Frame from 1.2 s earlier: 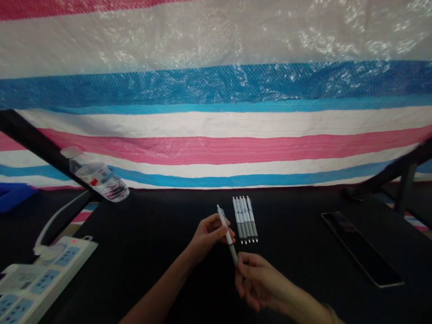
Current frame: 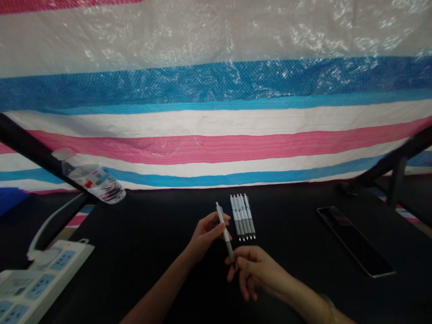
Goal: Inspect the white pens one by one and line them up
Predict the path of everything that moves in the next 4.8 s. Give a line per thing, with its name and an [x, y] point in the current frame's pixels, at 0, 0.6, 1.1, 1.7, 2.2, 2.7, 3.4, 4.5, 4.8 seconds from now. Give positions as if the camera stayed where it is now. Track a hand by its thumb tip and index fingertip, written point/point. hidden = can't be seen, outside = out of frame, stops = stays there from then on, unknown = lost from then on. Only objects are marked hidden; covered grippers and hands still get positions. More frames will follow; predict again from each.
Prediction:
white pen with grey grip: [225, 233] [223, 237] [224, 234] [223, 233] [224, 216] [227, 221] stops
white pen with grey grip: [236, 218] [236, 218] [236, 218] [236, 218] [236, 218] [237, 220] [230, 249] [227, 241] [225, 240]
left hand: [226, 225]/[229, 220] [227, 225]/[222, 206] [226, 222]/[218, 203] [224, 218]/[216, 202] [227, 208]/[223, 192] [228, 222]/[226, 209] [228, 229]/[232, 230] [228, 229]/[228, 232] [224, 226]/[225, 225]
right hand: [234, 258]/[229, 266] [233, 253]/[231, 257] [233, 253]/[231, 257] [232, 254]/[232, 259] [243, 247]/[230, 240] [239, 250]/[234, 252] [250, 305]/[243, 319] [232, 270]/[233, 277] [234, 266]/[232, 268]

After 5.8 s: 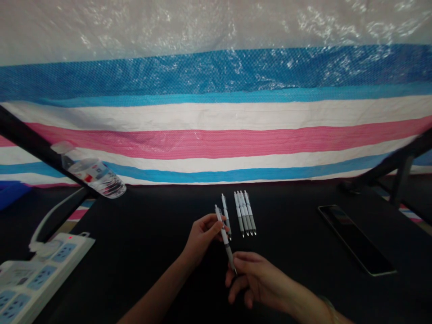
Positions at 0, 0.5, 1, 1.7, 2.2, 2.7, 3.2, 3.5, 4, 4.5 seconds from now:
left hand: [225, 222]/[226, 220] [218, 216]/[219, 214] [209, 210]/[209, 208] [225, 224]/[224, 223] [222, 222]/[223, 220] [221, 221]/[222, 219] [221, 221]/[222, 220] [221, 221]/[222, 221] [222, 220]/[223, 214] [224, 223]/[217, 208]
right hand: [233, 259]/[230, 266] [232, 278]/[236, 270] [231, 282]/[236, 272] [234, 260]/[239, 265] [232, 260]/[234, 266] [237, 248]/[234, 265] [239, 246]/[238, 266] [238, 243]/[234, 265] [236, 246]/[230, 259] [236, 244]/[231, 257]

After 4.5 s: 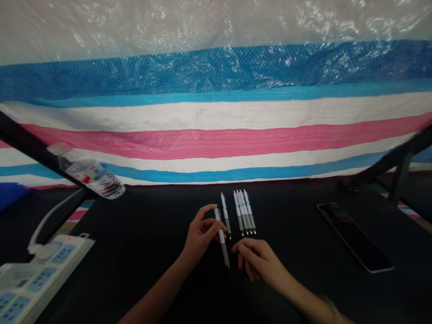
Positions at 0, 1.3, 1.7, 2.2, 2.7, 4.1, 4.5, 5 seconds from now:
white pen with grey grip: [222, 238] [221, 234] [221, 234] [223, 234] [222, 213] stops
white pen with grey grip: [238, 213] [238, 213] [238, 213] [238, 213] [238, 213] [248, 223] [221, 236] [224, 242]
left hand: [223, 222]/[217, 207] [220, 218]/[213, 204] [221, 218]/[212, 204] [223, 217]/[215, 205] [224, 201]/[220, 187] [220, 224]/[216, 208] [212, 220]/[213, 215] [220, 225]/[222, 225]
right hand: [235, 243]/[231, 256] [235, 247]/[232, 257] [234, 248]/[231, 256] [234, 248]/[232, 257] [238, 248]/[234, 251] [277, 244]/[285, 247] [240, 258]/[233, 244] [234, 259]/[234, 278]

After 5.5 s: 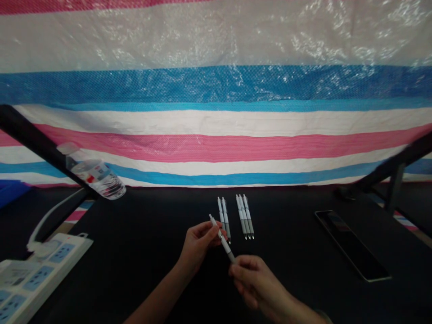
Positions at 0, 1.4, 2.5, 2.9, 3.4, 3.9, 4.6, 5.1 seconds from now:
white pen with grey grip: [223, 241] [223, 246] [213, 239] [223, 244] [221, 241] stops
left hand: [220, 226]/[221, 226] [217, 224]/[219, 221] [197, 210]/[199, 207] [220, 228]/[218, 227] stops
right hand: [230, 265]/[231, 276] [232, 260]/[228, 269] [231, 277]/[233, 273] [231, 274]/[235, 271] [232, 265]/[238, 268] [231, 264]/[233, 272] [231, 261]/[232, 273] [229, 264]/[235, 275]

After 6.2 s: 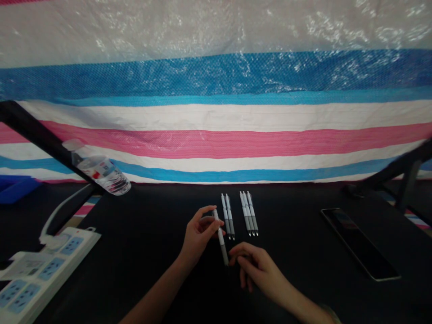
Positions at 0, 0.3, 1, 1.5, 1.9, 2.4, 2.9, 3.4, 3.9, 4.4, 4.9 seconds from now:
white pen with grey grip: [221, 238] [221, 237] [220, 232] [222, 216] stops
white pen with grey grip: [245, 214] [245, 214] [245, 214] [245, 214] [245, 214] [245, 215] [262, 222] [222, 242] stops
left hand: [221, 221]/[216, 208] [221, 221]/[215, 209] [218, 215]/[209, 202] [224, 202]/[219, 190] [222, 225]/[221, 214] [215, 225]/[215, 218] [210, 222]/[210, 217] [217, 228]/[216, 224] [218, 230]/[219, 229] [217, 224]/[217, 223] [217, 223]/[218, 222]
right hand: [233, 255]/[230, 258] [232, 257]/[229, 259] [233, 256]/[230, 259] [233, 258]/[230, 259] [252, 238]/[238, 228] [246, 241]/[246, 244] [271, 229]/[275, 229] [238, 261]/[232, 256] [236, 265]/[235, 286] [235, 264]/[232, 275] [234, 266]/[232, 273]

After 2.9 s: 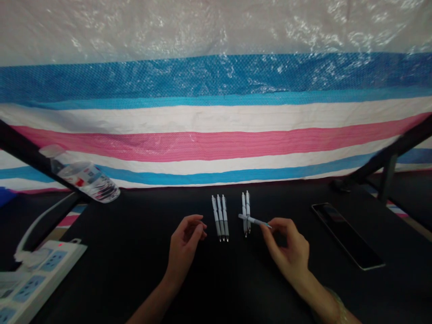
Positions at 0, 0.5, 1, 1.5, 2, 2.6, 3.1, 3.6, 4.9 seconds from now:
white pen with grey grip: [255, 221] [216, 245] [217, 246] [216, 246] [217, 247] [217, 247] [212, 247] [212, 247] [216, 245]
left hand: [204, 225]/[203, 220] [211, 230]/[210, 227] [212, 233]/[213, 231] [210, 226]/[211, 225] [211, 225]/[212, 224] [210, 225]/[211, 224] [199, 217]/[201, 217] [199, 217]/[200, 218] [209, 225]/[209, 227]
right hand: [264, 227]/[268, 228] [232, 263]/[227, 258] [231, 267]/[231, 289] [230, 266]/[227, 277] [229, 268]/[227, 276] [229, 269]/[225, 272] [230, 293]/[232, 281] [231, 295]/[231, 281] [231, 256]/[226, 276]

